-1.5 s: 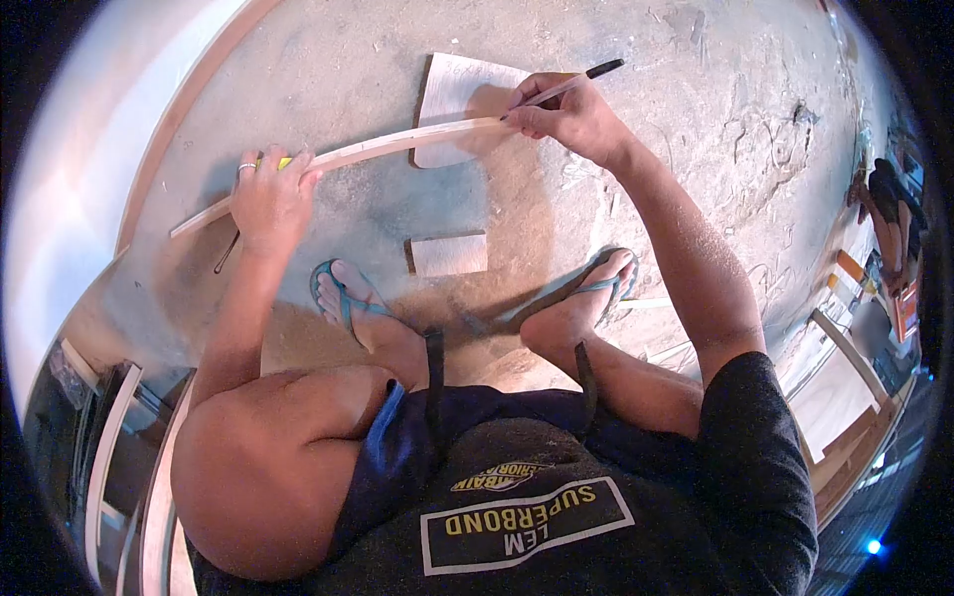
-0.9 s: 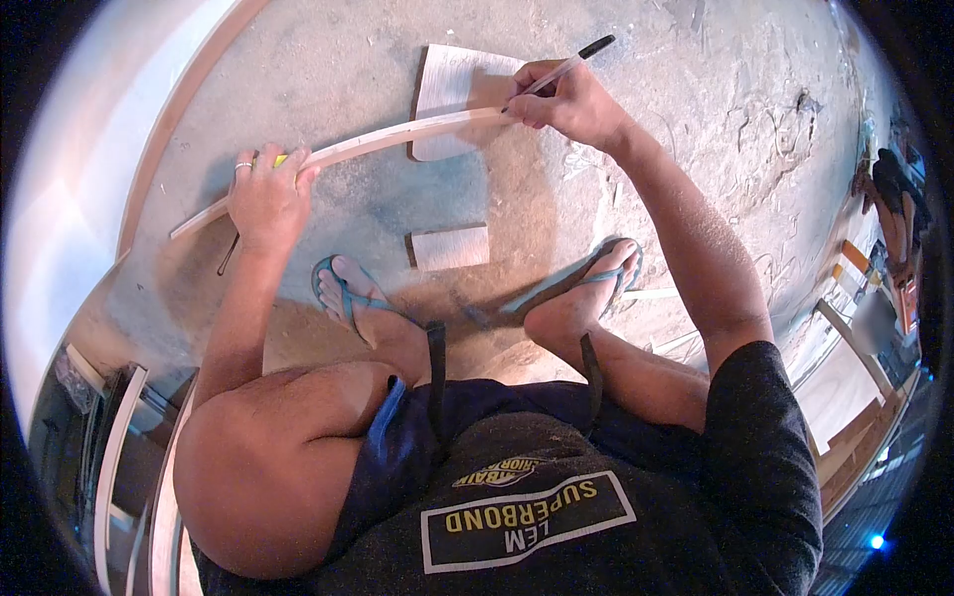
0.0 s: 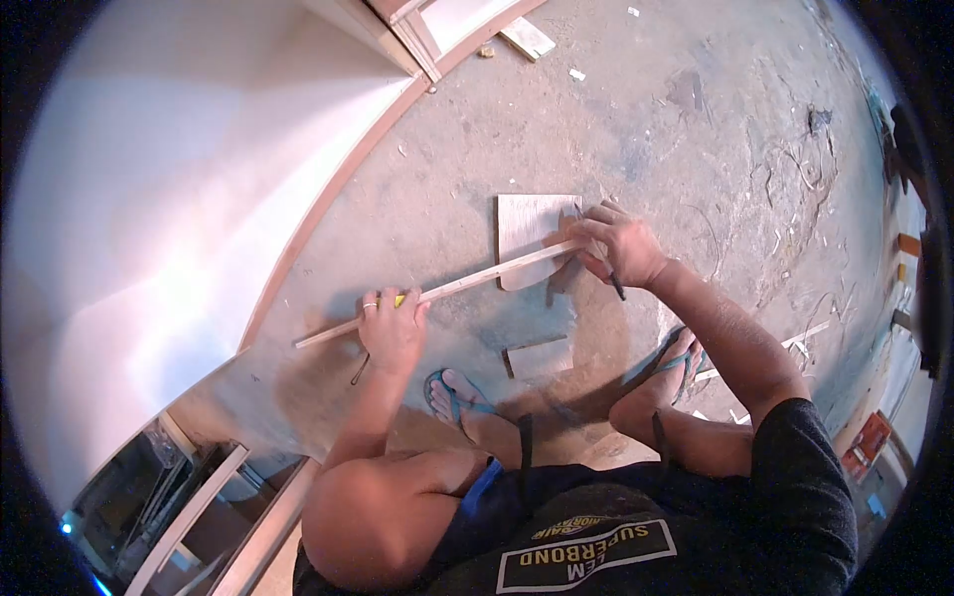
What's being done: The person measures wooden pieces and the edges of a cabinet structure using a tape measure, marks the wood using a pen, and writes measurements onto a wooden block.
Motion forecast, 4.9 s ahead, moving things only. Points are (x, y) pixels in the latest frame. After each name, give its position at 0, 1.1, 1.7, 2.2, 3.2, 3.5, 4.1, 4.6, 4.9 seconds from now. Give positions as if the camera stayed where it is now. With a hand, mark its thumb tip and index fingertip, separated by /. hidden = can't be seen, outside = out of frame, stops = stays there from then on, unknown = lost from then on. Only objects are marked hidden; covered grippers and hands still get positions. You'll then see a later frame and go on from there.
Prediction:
long thin wooden strip: (444, 291) (440, 270) (448, 285) stops
yellow tape measure: (396, 301) (387, 319) (447, 343) (444, 338) (381, 326) (381, 325) (377, 327) (382, 329) (371, 329)
pen with black cap: (605, 262) (599, 221) (553, 300) (511, 295) (597, 247) (596, 244) (573, 258) (583, 230) (602, 212)
left hand: (424, 308)/(417, 292) (402, 311)/(387, 298) (465, 352)/(452, 333) (468, 344)/(438, 313) (399, 320)/(380, 314) (399, 319)/(380, 314) (394, 320)/(379, 317) (401, 320)/(381, 322) (393, 319)/(370, 321)
right hand: (586, 247)/(577, 232) (580, 222)/(569, 206) (536, 303)/(537, 291) (487, 329)/(495, 323) (562, 256)/(565, 251) (560, 256)/(564, 252) (563, 267)/(566, 263) (582, 246)/(590, 238) (599, 237)/(603, 231)

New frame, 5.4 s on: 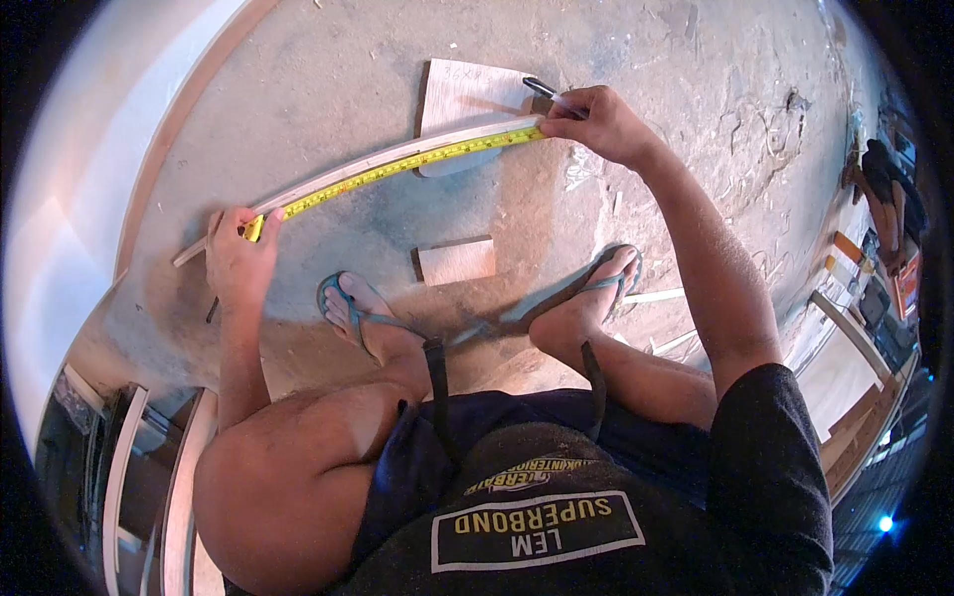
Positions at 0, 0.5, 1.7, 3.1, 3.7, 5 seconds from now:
long thin wooden strip: (352, 167) (340, 172) (342, 171) (337, 173) (335, 175) (336, 183)
yellow tape measure: (252, 228) (251, 228) (249, 224) (248, 224) (247, 224) (315, 280)
pen with black cap: (556, 98) (555, 96) (557, 92) (557, 91) (558, 90) (510, 133)
left hand: (277, 214)/(251, 219) (277, 214)/(250, 222) (274, 210)/(246, 222) (274, 210)/(247, 223) (274, 210)/(246, 223) (352, 293)/(320, 209)
right hand: (547, 128)/(553, 126) (543, 127)/(552, 127) (544, 126)/(554, 128) (541, 126)/(552, 128) (542, 127)/(551, 128) (488, 153)/(492, 142)

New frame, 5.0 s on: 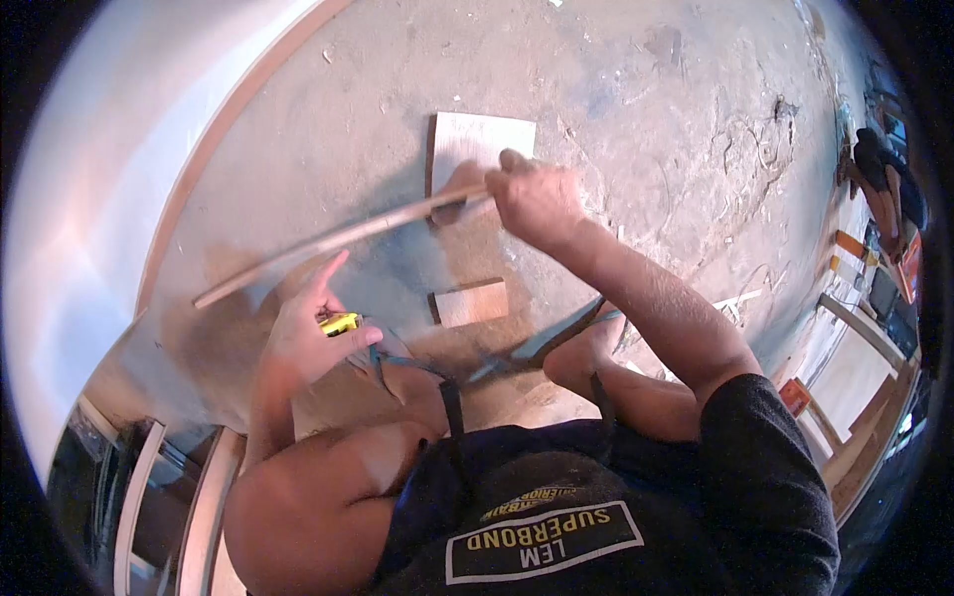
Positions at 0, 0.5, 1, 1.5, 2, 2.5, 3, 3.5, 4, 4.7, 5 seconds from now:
long thin wooden strip: (355, 232) (368, 272) stops
yellow tape measure: (340, 323) (346, 303) (360, 308) (359, 307) (350, 304) (343, 268) (315, 188) hidden hidden hidden (127, 39)
pen with black cap: (514, 179) (566, 154) (528, 174) (529, 176) (539, 175) (425, 262) (479, 186) (508, 49) (486, 77) (525, 98) (630, 107)
left hand: (375, 336)/(342, 257) (377, 307)/(347, 241) (385, 313)/(358, 256) (384, 311)/(358, 255) (371, 302)/(353, 280) (369, 270)/(341, 223) (361, 216)/(314, 129) unknown
right hand: (495, 199)/(498, 188) (532, 114)/(512, 146) (488, 150)/(491, 146) (489, 150)/(493, 148) (493, 149)/(493, 149) (383, 255)/(376, 234) (400, 181)/(390, 159) (458, 26)/(458, 29) (467, 64)/(457, 61) (512, 73)/(491, 76) (603, 73)/(570, 70)

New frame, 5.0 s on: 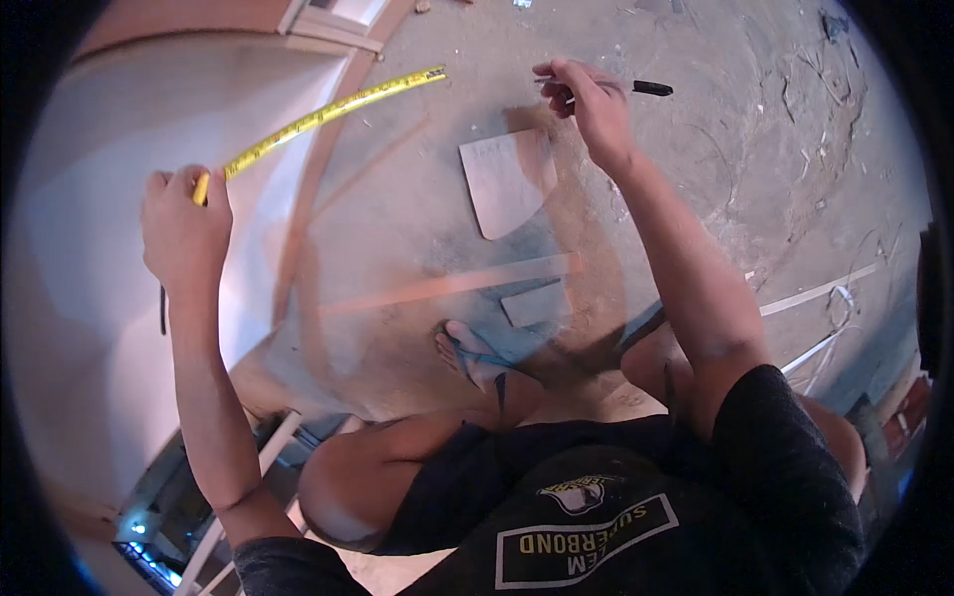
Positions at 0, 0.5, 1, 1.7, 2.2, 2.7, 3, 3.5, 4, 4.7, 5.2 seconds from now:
yellow tape measure: (201, 189) (323, 300) (336, 286) (353, 290) (354, 289) stops
pen with black cap: (605, 85) (546, 166) (545, 169) (527, 187) (513, 188) (518, 188) (518, 187) (527, 183) (530, 182) (528, 182) (521, 194)
left hand: (216, 172)/(204, 179) (323, 284)/(326, 293) (333, 262)/(340, 269) (348, 262)/(358, 269) (349, 262)/(359, 269) (349, 256)/(359, 264) (347, 256)/(357, 263) (351, 257)/(361, 263) stops
right hand: (554, 66)/(535, 75) (504, 163)/(509, 156) (503, 166)/(508, 158) (485, 178)/(492, 171) (473, 179)/(480, 175) (480, 180)/(485, 178) (480, 179)/(485, 177) (486, 178)/(491, 175) (486, 176)/(491, 172) (489, 175)/(496, 175) (496, 173)/(494, 147)

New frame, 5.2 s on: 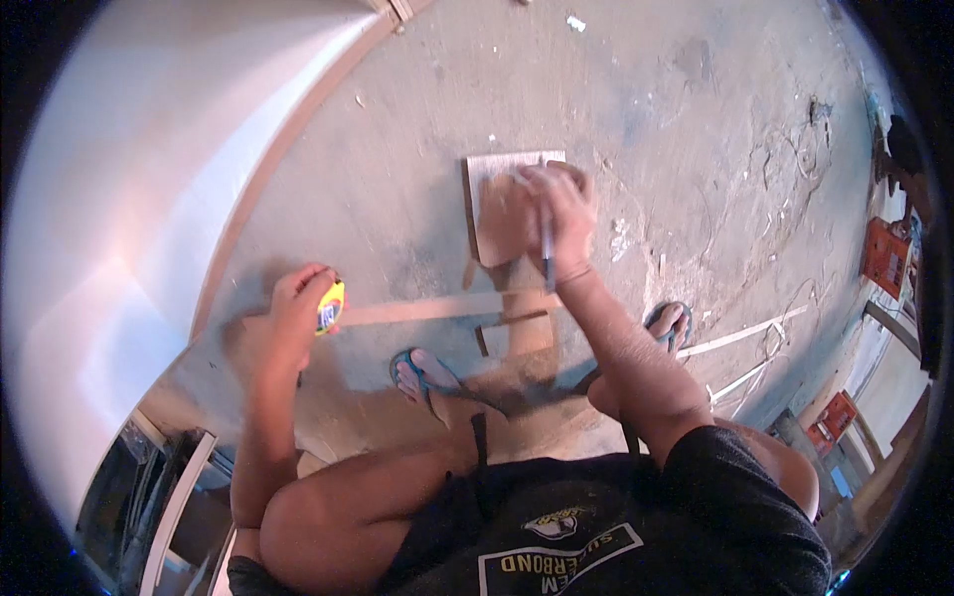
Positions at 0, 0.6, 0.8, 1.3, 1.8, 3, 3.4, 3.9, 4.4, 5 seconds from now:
yellow tape measure: (328, 307) (332, 323) (334, 329) (332, 302) (315, 176) hidden hidden hidden hidden hidden
pen with black cap: (546, 226) (532, 218) (532, 222) (433, 222) (455, 150) (445, 16) (445, 16) (444, 11) stops
left hand: (330, 271)/(340, 282) (347, 286)/(354, 293) (350, 289)/(357, 295) (357, 279)/(348, 262) (344, 169)/(287, 138) unknown
right hand: (519, 197)/(526, 169) (502, 222)/(513, 164) (501, 223)/(517, 166) (406, 239)/(403, 228) (396, 166)/(398, 157) (396, 18)/(397, 18) stops

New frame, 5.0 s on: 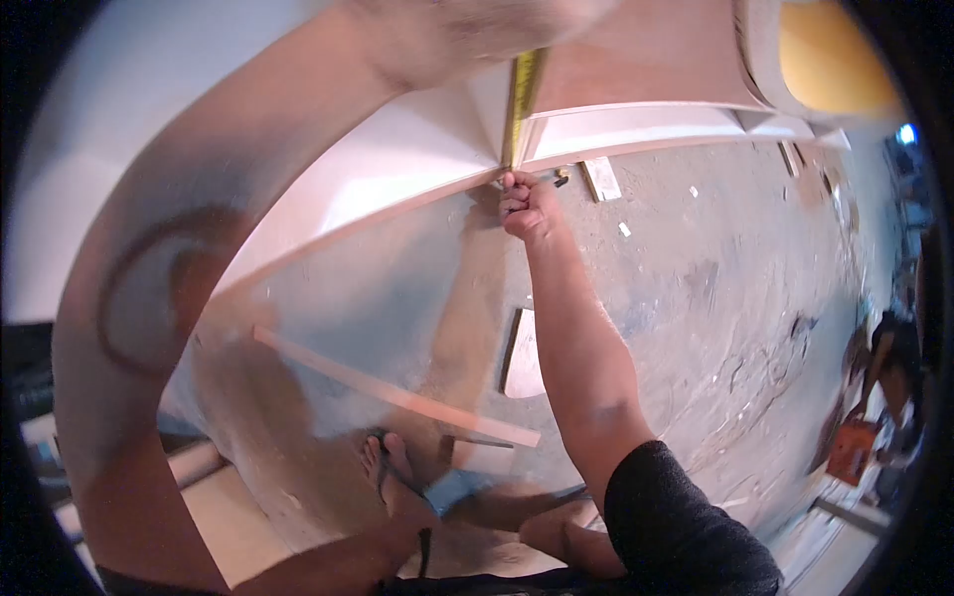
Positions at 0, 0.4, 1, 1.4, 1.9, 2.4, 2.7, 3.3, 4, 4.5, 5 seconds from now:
long thin wooden strip: (391, 393) (391, 393) (391, 393) (391, 393) (391, 393) (386, 389) (371, 355) (323, 72) (377, 34) stops
yellow tape measure: (526, 2) outside outside outside (303, 408) (353, 420) (339, 429) stops
pen with black cap: (543, 180) (541, 191) (534, 198) (542, 200) (366, 383) (470, 420) (490, 399) (534, 213) (538, 198) (534, 195) (531, 196)
left hand: outside (565, 13)/outside (534, 6)/outside (489, 20)/outside (339, 388)/(321, 400) (379, 427)/(359, 416) (362, 423)/(348, 407) (472, 130)/(463, 126) (557, 122)/(539, 119) (563, 124)/(542, 122) (550, 136)/(520, 132)
right hand: (511, 172)/(513, 173) (511, 177)/(512, 174) (504, 179)/(505, 172) (505, 202)/(505, 202) (386, 410)/(392, 397) (481, 434)/(486, 410) (490, 419)/(493, 394) (516, 213)/(524, 196) (523, 191)/(518, 180) (518, 191)/(510, 178) (514, 188)/(509, 179)

